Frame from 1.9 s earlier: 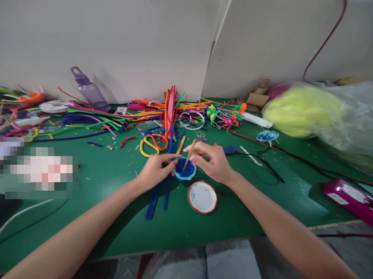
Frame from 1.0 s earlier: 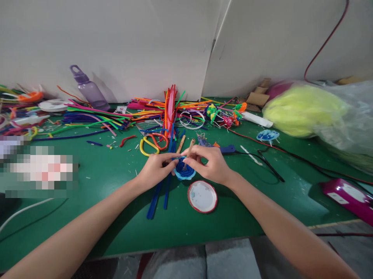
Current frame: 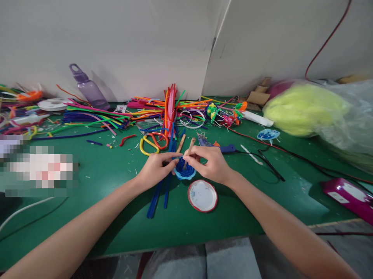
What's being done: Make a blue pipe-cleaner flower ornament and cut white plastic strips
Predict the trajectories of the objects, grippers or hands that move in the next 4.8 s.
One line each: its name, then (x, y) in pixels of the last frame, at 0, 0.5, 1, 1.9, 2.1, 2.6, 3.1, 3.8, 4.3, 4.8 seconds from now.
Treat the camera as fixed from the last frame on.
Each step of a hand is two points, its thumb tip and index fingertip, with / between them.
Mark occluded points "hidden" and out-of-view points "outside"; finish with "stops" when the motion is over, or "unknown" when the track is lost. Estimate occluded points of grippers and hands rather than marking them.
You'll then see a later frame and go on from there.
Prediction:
blue pipe-cleaner flower: (185, 167) (185, 168) (185, 168) (185, 167) (186, 167) (194, 155) (191, 159) (189, 149) (173, 159) (164, 152)
thin wooden stick: (189, 152) (189, 152) (190, 153) (193, 152) (195, 149) (210, 131) (207, 133) (218, 130) (196, 162) (179, 165)
left hand: (179, 160)/(184, 156) (178, 160)/(183, 157) (179, 159)/(183, 156) (175, 150)/(182, 155) (174, 149)/(181, 154) (184, 167)/(180, 158) (185, 167)/(178, 165) (182, 151)/(186, 167) (166, 144)/(181, 152) (156, 141)/(171, 142)
right hand: (185, 158)/(186, 162) (185, 158)/(186, 162) (186, 159)/(186, 162) (188, 156)/(188, 161) (188, 155)/(189, 159) (205, 130)/(204, 138) (201, 134)/(201, 140) (205, 135)/(202, 139) (184, 165)/(177, 164) (180, 178)/(170, 166)

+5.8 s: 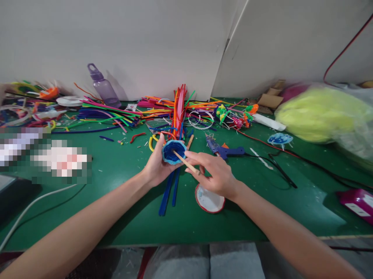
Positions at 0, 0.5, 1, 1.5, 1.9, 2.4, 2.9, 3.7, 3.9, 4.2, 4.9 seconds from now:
blue pipe-cleaner flower: (174, 152) (173, 152) (176, 153) (177, 153) (175, 152) (170, 149) (165, 145) (162, 151) (161, 149) (167, 152) (177, 157)
thin wooden stick: (186, 163) (179, 166) (186, 167) (187, 167) (186, 170) (173, 161) (163, 152) (161, 155) (161, 152) (168, 157) (177, 173)
left hand: (163, 135)/(183, 143) (165, 137)/(182, 142) (168, 137)/(185, 144) (170, 138)/(186, 145) (169, 136)/(185, 144) (160, 135)/(178, 140) (156, 132)/(172, 136) (153, 135)/(167, 139) (153, 134)/(167, 138) (158, 136)/(173, 140) (168, 137)/(183, 145)
right hand: (190, 170)/(184, 154) (189, 176)/(185, 159) (191, 176)/(184, 176) (194, 176)/(185, 177) (186, 181)/(181, 169) (197, 157)/(191, 147) (218, 138)/(212, 131) (229, 135)/(221, 133) (224, 137)/(217, 134) (215, 142)/(209, 139) (213, 144)/(206, 142)

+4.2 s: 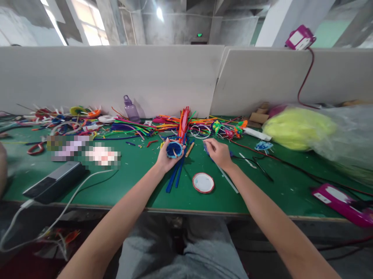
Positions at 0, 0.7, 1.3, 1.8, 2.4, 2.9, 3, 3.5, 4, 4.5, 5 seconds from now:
blue pipe-cleaner flower: (174, 150) (180, 152) (182, 154) (183, 155) (184, 155) (184, 152) (185, 151) (183, 154) stops
thin wooden stick: (174, 153) (180, 163) (183, 162) (183, 164) (186, 162) (197, 157) (200, 159) stops
left hand: (168, 139)/(178, 142) (175, 140)/(184, 144) (180, 143)/(186, 145) (182, 144)/(187, 147) (183, 143)/(189, 147) (180, 139)/(188, 146) (182, 139)/(189, 145) (181, 142)/(189, 145) (182, 144)/(189, 146) (179, 137)/(189, 142) (179, 140)/(192, 145)
right hand: (207, 143)/(203, 142) (205, 144)/(201, 144) (206, 144)/(202, 143) (207, 143)/(203, 142) (207, 143)/(202, 143) (191, 159)/(197, 159) (192, 156)/(197, 161) (193, 156)/(196, 163) (192, 156)/(194, 162) (195, 156)/(198, 163) (193, 157)/(197, 164)

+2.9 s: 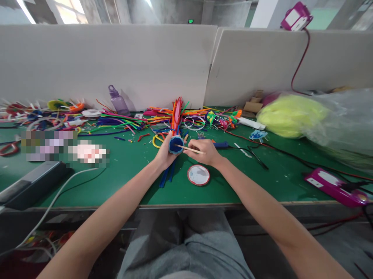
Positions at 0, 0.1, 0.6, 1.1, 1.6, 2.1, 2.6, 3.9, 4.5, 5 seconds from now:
right hand: (183, 152)/(190, 152) (185, 149)/(191, 154) (186, 149)/(190, 156) (185, 149)/(188, 155) (188, 148)/(192, 155) (186, 149)/(191, 156) (186, 150)/(190, 156) (187, 145)/(189, 156) stops

